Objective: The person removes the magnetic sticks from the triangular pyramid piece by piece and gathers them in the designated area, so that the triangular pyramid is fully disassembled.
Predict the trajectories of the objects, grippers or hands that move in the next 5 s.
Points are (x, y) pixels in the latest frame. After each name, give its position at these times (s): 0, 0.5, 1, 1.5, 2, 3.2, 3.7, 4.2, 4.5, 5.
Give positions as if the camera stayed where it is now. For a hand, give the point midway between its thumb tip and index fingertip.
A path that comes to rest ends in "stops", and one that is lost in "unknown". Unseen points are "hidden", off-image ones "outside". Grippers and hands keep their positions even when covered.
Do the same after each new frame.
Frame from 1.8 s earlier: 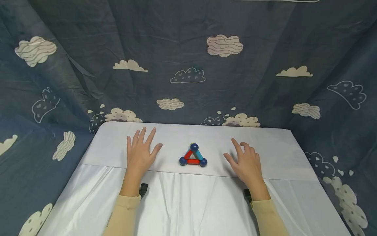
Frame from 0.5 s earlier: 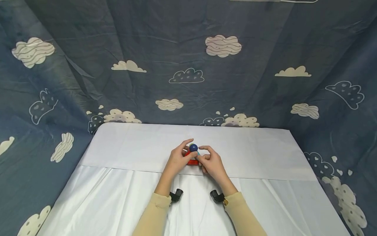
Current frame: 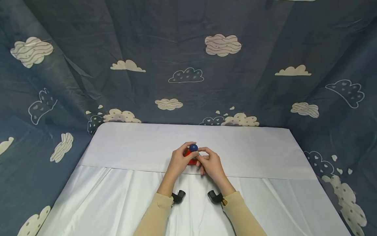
dark blue magnetic ball: (193, 147) (191, 146) (183, 143) (173, 142) (167, 143) (166, 148) (175, 150) (188, 157) (188, 158) (187, 161)
dark blue magnetic ball: hidden hidden (181, 163) (180, 162) (178, 161) (179, 162) (188, 164) (202, 172) stops
dark blue magnetic ball: hidden hidden hidden (199, 157) (197, 156) (198, 158) (208, 161) hidden hidden hidden
lime green magnetic ball: hidden hidden (190, 145) (186, 144) (183, 144) (184, 145) (194, 147) (207, 154) stops
red magnetic stick: (187, 153) (186, 152) (182, 156) (177, 153) (173, 153) (172, 155) (182, 158) (195, 165) stops
red magnetic stick: hidden hidden hidden (180, 143) (176, 144) (174, 147) (185, 149) (198, 155) stops
red magnetic stick: (192, 163) (192, 163) (191, 161) (189, 159) (188, 159) (188, 160) (198, 163) (211, 171) stops
light blue magnetic stick: (197, 155) (198, 154) (200, 152) (204, 154) (207, 158) (207, 161) (217, 165) (229, 170) (237, 173) (235, 172)
light blue magnetic stick: hidden hidden (186, 153) (183, 152) (181, 152) (181, 153) (191, 155) (205, 163) stops
yellow-green magnetic stick: hidden hidden (194, 152) (191, 151) (190, 150) (190, 151) (201, 154) (212, 159) (211, 158) hidden
left hand: (203, 146) (200, 145) (191, 142) (181, 141) (175, 143) (172, 148) (182, 150) (194, 156) (196, 157) (198, 162)
right hand: (201, 152) (201, 152) (205, 152) (210, 154) (215, 158) (216, 163) (219, 154) (211, 153) (207, 154) (202, 156)

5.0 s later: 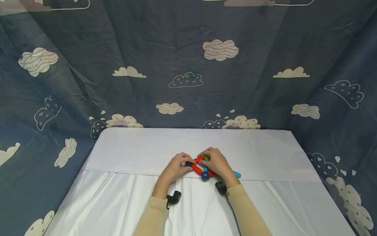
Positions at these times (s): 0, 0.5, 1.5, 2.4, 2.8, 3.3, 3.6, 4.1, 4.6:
dark blue magnetic ball: (188, 164) (188, 165) (186, 165) (186, 163) (186, 163) (186, 163) (185, 162) (183, 159) (173, 151)
dark blue magnetic ball: (205, 176) (205, 177) (206, 171) (205, 165) stops
lime green magnetic ball: (207, 158) (207, 158) (206, 153) stops
red magnetic stick: (212, 174) (212, 174) (213, 169) (211, 165) hidden hidden hidden hidden hidden
light blue magnetic stick: (237, 174) (237, 173) (237, 167) (233, 163) stops
light blue magnetic stick: (206, 169) (205, 169) (206, 163) (205, 157) stops
left hand: (200, 165) (200, 167) (199, 166) (196, 161) (195, 161) (195, 161) (195, 161) (191, 157) (180, 150)
right hand: (204, 159) (203, 159) (206, 151) (205, 164) stops

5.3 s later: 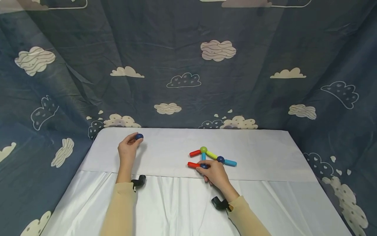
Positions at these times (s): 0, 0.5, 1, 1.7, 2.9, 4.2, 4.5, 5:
dark blue magnetic ball: (139, 137) (131, 135) (131, 140) (133, 140) hidden (134, 140) stops
left hand: (146, 135) (137, 134) (137, 138) (138, 139) (153, 132) (196, 163) stops

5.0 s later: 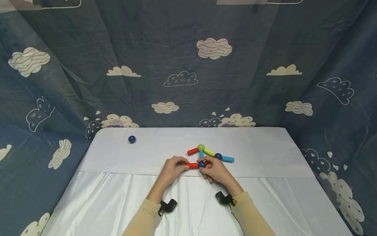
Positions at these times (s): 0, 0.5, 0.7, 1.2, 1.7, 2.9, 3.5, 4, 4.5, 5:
dark blue magnetic ball: (202, 165) (203, 164) (202, 164) (202, 165) (202, 165) (202, 165) (202, 164) (202, 164) (202, 166) (198, 172)
lime green magnetic ball: (201, 147) (201, 147) (201, 147) (201, 147) (201, 147) (201, 147) (201, 147) (201, 147) (201, 148) (197, 154)
red magnetic stick: (192, 165) (191, 165) (191, 162) (181, 138) (173, 132) (169, 138) stops
red magnetic stick: (208, 163) (208, 163) (208, 163) (208, 163) (208, 163) (208, 163) (208, 163) (208, 163) (207, 164) (204, 170)
light blue magnetic stick: (201, 155) (201, 155) (201, 155) (201, 155) (201, 155) (201, 155) (201, 155) (201, 155) (201, 155) (197, 161)
left hand: (195, 164) (194, 164) (194, 161) (183, 138) (175, 132) (172, 137) (169, 133) (178, 135) (191, 152) (193, 156)
right hand: (203, 165) (204, 164) (204, 164) (204, 165) (204, 164) (204, 165) (204, 164) (204, 165) (203, 165) (200, 173)

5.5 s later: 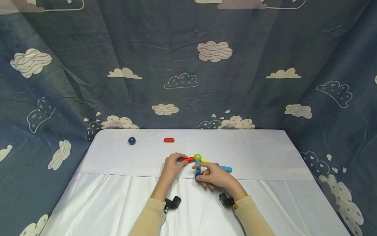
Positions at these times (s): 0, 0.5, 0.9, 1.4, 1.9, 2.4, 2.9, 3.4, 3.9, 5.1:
dark blue magnetic ball: (198, 176) (199, 177) (199, 177) (199, 178) (199, 181) (200, 181) (200, 181) (200, 181) (200, 181) (200, 185)
lime green magnetic ball: (197, 157) (197, 157) (198, 158) (198, 159) (197, 160) (197, 160) (197, 161) (197, 160) (197, 161) (193, 164)
red magnetic stick: (188, 159) (189, 159) (189, 160) (188, 160) (185, 157) (174, 143) (169, 141) (169, 143) stops
light blue magnetic stick: (198, 167) (198, 167) (198, 167) (198, 169) (199, 171) (199, 171) (199, 171) (199, 171) (199, 171) (197, 174)
left hand: (193, 159) (193, 159) (193, 160) (192, 159) (190, 157) (179, 143) (172, 140) (172, 141) (172, 141) (200, 162)
right hand: (200, 172) (207, 152) (204, 155) (203, 157) (202, 159) (203, 159) (203, 159) (203, 159) (203, 159) (204, 166)

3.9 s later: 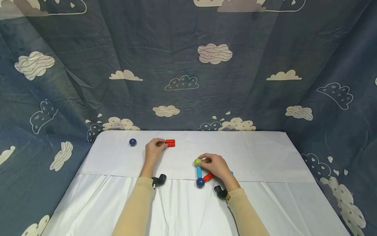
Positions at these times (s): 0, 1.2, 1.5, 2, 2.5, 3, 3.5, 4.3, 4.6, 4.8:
dark blue magnetic ball: (200, 183) (200, 186) (201, 187) (202, 186) (203, 180) (206, 176) stops
lime green magnetic ball: (197, 162) (193, 165) (193, 166) (192, 166) (188, 165) (187, 168) stops
red magnetic stick: (208, 177) (207, 179) (207, 179) (207, 178) (210, 174) (214, 170) stops
yellow-green magnetic stick: hidden (201, 167) (201, 167) (203, 165) (208, 161) (211, 158) stops
left hand: (172, 142) (200, 164) (200, 166) (199, 165) (196, 164) (195, 167) stops
right hand: (203, 161) (205, 168) (204, 168) (205, 166) (210, 161) (215, 157) (215, 154) (206, 173) stops

